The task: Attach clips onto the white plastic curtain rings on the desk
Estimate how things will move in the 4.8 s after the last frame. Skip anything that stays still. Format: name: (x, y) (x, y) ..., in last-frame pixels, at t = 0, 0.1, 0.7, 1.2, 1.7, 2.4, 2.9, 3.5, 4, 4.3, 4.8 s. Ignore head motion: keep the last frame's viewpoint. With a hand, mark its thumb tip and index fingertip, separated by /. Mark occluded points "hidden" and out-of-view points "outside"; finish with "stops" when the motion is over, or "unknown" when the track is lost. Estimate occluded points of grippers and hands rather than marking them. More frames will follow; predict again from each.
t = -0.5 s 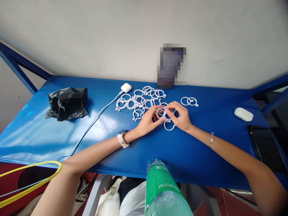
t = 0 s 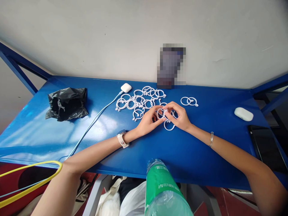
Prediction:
left hand: (167, 119)/(164, 109) (167, 119)/(164, 109) (167, 120)/(164, 111) (167, 120)/(164, 111) (167, 120)/(165, 112) (167, 120)/(162, 118) stops

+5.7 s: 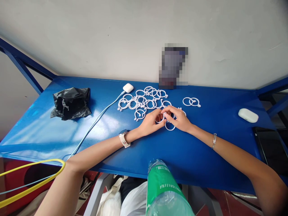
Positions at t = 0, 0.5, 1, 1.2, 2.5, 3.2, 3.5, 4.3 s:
left hand: (167, 120)/(163, 119) (167, 120)/(163, 119) (167, 120)/(163, 119) (167, 120)/(163, 119) (168, 119)/(163, 118) (168, 119)/(166, 112) stops

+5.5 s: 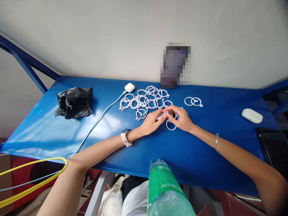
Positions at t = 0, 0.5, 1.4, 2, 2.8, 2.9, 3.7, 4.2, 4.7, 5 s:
left hand: (168, 115)/(167, 117) (168, 114)/(166, 117) (164, 110)/(167, 114) (163, 110)/(166, 114) (167, 116)/(165, 108) (167, 116)/(166, 109) (167, 115)/(167, 114) (167, 116)/(167, 117) (167, 116)/(167, 112) (167, 118)/(166, 109)

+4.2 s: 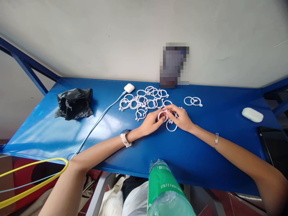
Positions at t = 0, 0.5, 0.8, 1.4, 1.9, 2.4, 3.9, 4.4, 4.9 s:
left hand: (167, 116)/(166, 117) (167, 116)/(166, 112) (167, 118)/(165, 109) (167, 119)/(166, 109) (166, 117)/(166, 111) (166, 117)/(165, 113) (166, 113)/(164, 115) (167, 115)/(165, 110) (170, 119)/(167, 111)

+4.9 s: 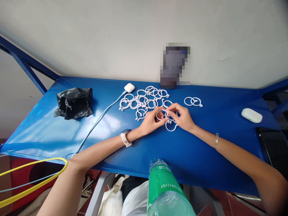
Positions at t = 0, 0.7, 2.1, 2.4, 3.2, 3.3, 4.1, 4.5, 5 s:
left hand: (170, 119)/(167, 111) (171, 121)/(167, 112) (171, 120)/(167, 112) (170, 120)/(167, 112) (170, 121)/(166, 117) stops

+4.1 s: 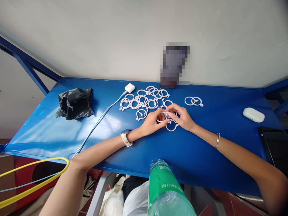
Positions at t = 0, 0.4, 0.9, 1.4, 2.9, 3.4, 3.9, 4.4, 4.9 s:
white plastic curtain ring: (162, 117) (161, 117) (161, 117) (162, 118) (162, 118) (161, 117) (162, 117) (161, 116) (181, 96)
left hand: (171, 120)/(167, 116) (170, 119)/(167, 116) (170, 119)/(167, 116) (170, 121)/(167, 117) (171, 121)/(166, 118) (170, 119)/(166, 117) (169, 119)/(167, 117) (170, 120)/(166, 109) (167, 119)/(166, 112)
right hand: (168, 112)/(166, 113) (168, 112)/(166, 112) (168, 112)/(167, 113) (167, 113)/(167, 114) (167, 113)/(167, 115) (167, 113)/(166, 114) (167, 113)/(167, 114) (167, 113)/(167, 113) (185, 94)/(188, 96)

